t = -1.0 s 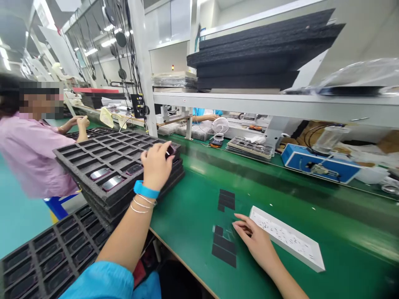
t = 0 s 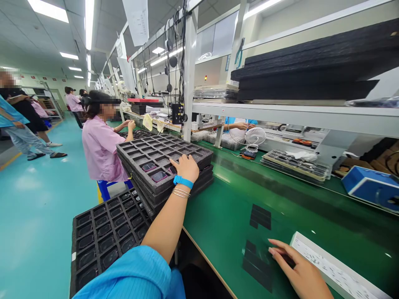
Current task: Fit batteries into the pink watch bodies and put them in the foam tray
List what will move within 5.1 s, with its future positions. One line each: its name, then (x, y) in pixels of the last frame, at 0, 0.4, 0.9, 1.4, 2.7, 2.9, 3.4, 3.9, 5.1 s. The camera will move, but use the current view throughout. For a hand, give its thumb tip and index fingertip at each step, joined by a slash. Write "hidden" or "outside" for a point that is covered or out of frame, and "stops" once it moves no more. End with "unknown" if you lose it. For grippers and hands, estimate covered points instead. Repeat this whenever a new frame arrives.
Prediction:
left hand: (192, 162)/(191, 157) (197, 165)/(190, 158) (194, 167)/(189, 158) (195, 169)/(189, 157) (199, 172)/(191, 155) (200, 172)/(192, 156) (219, 163)/(213, 154) (263, 224)/(266, 212) (270, 228)/(269, 212)
right hand: (271, 249)/(268, 242) (271, 248)/(266, 242) (272, 248)/(268, 243) (272, 250)/(269, 243) (271, 249)/(270, 245) (271, 250)/(269, 245) (273, 248)/(265, 241) (304, 244)/(296, 236) outside

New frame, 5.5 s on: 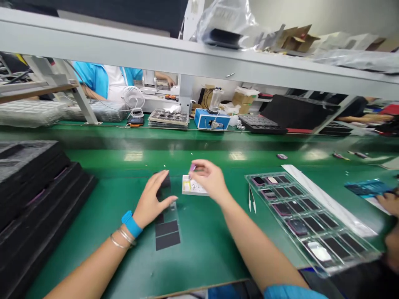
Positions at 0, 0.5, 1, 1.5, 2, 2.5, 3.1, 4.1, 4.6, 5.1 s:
pink watch body with battery: (192, 170) (171, 197) (170, 199) (170, 199) (170, 197) (171, 197) (172, 199) (170, 196) (174, 205) (171, 199)
left hand: (174, 195)/(169, 172) (169, 203)/(172, 186) (172, 211)/(170, 190) (172, 211)/(168, 191) (172, 206)/(167, 189) (170, 205)/(167, 188) (174, 208)/(168, 191) (172, 200)/(168, 189) (173, 210)/(177, 197) (171, 202)/(173, 192)
right hand: (189, 172)/(190, 162) (178, 197)/(177, 195) (172, 205)/(173, 204) (171, 205)/(172, 206) (173, 205)/(174, 205) (184, 192)/(183, 193) (179, 200)/(177, 203) (178, 198)/(175, 204) (177, 200)/(176, 202) (172, 206)/(174, 187)

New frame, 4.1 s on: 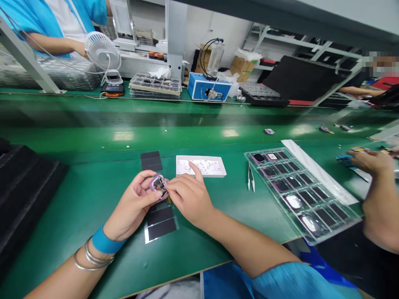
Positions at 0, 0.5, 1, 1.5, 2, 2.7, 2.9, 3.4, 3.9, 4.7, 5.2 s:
pink watch body with battery: (159, 187) (164, 199) (161, 190) (151, 186) (159, 198) (140, 197) (140, 199) (137, 198) (152, 193) stops
small black adhesive pad: hidden hidden hidden (149, 209) hidden hidden hidden (150, 212) (157, 197) (152, 199) hidden
left hand: (163, 190)/(157, 176) (164, 203)/(169, 185) (161, 193)/(164, 179) (159, 186)/(159, 170) (168, 191)/(171, 186) (148, 191)/(154, 183) (148, 193)/(155, 187) (146, 193)/(153, 186) (161, 188)/(165, 182) stops
right hand: (170, 186)/(167, 193) (169, 191)/(168, 194) (163, 198)/(164, 173) (167, 187)/(165, 175) (167, 185)/(160, 176) (156, 204)/(152, 204) (154, 204)/(152, 201) (157, 205)/(156, 209) (160, 195)/(164, 192) (159, 197)/(163, 191) (160, 195)/(159, 195)

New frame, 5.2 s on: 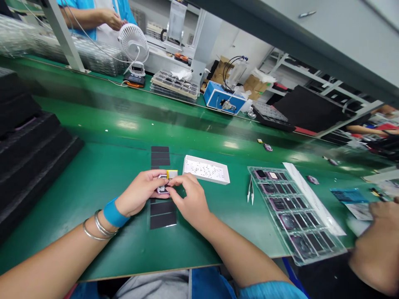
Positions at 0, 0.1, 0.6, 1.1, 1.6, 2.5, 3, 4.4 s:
pink watch body with battery: (163, 185) (164, 184) (168, 184) (168, 183) (169, 180) (172, 179) (171, 177) (154, 160)
left hand: (174, 178)/(175, 175) (174, 178)/(176, 174) (178, 188)/(179, 176) (171, 181)/(176, 173) (175, 178)/(178, 167) (172, 177)/(179, 166) (168, 177)/(175, 162) (157, 166)/(159, 147)
right hand: (170, 187)/(170, 186) (170, 186)/(175, 176) (177, 177)/(177, 176) (174, 181)/(168, 183) (170, 185)/(173, 167) (173, 182)/(174, 167) (187, 169)/(184, 164) (183, 170)/(181, 166)

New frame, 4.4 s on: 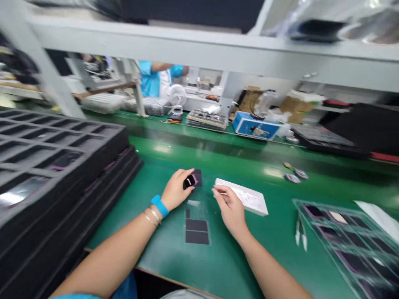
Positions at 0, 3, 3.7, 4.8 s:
pink watch body with battery: (292, 178) (230, 177) (264, 186) (281, 209)
pink watch body with battery: (300, 174) (300, 174) (300, 174) (275, 167)
left hand: (191, 186)/(194, 170) (196, 177)/(193, 167) (201, 197)/(201, 188) (200, 198)/(202, 190)
right hand: (215, 191)/(213, 188) (223, 184)/(226, 173) (258, 196)/(260, 181) (273, 166)/(280, 167)

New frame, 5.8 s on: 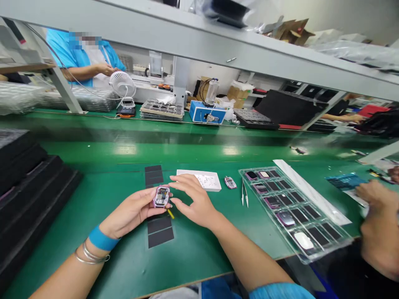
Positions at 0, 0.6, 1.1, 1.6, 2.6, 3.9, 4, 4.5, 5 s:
pink watch body with battery: (161, 197) (165, 196) (163, 198) (165, 197) (165, 196) (170, 204) (170, 204) (166, 197) (169, 196)
left hand: (158, 190)/(169, 191) (161, 199)/(169, 186) (162, 206)/(164, 179) (164, 209)/(162, 184) (163, 201)/(164, 184) (170, 210)/(171, 199) (170, 209)/(171, 197) (164, 205)/(165, 189) (169, 203)/(165, 188)
right hand: (174, 198)/(168, 186) (179, 192)/(174, 192) (171, 200)/(168, 201) (166, 204)/(166, 205) (193, 180)/(188, 179) (168, 198)/(169, 202) (168, 197)/(169, 201) (171, 198)/(173, 201) (173, 196)/(171, 202)

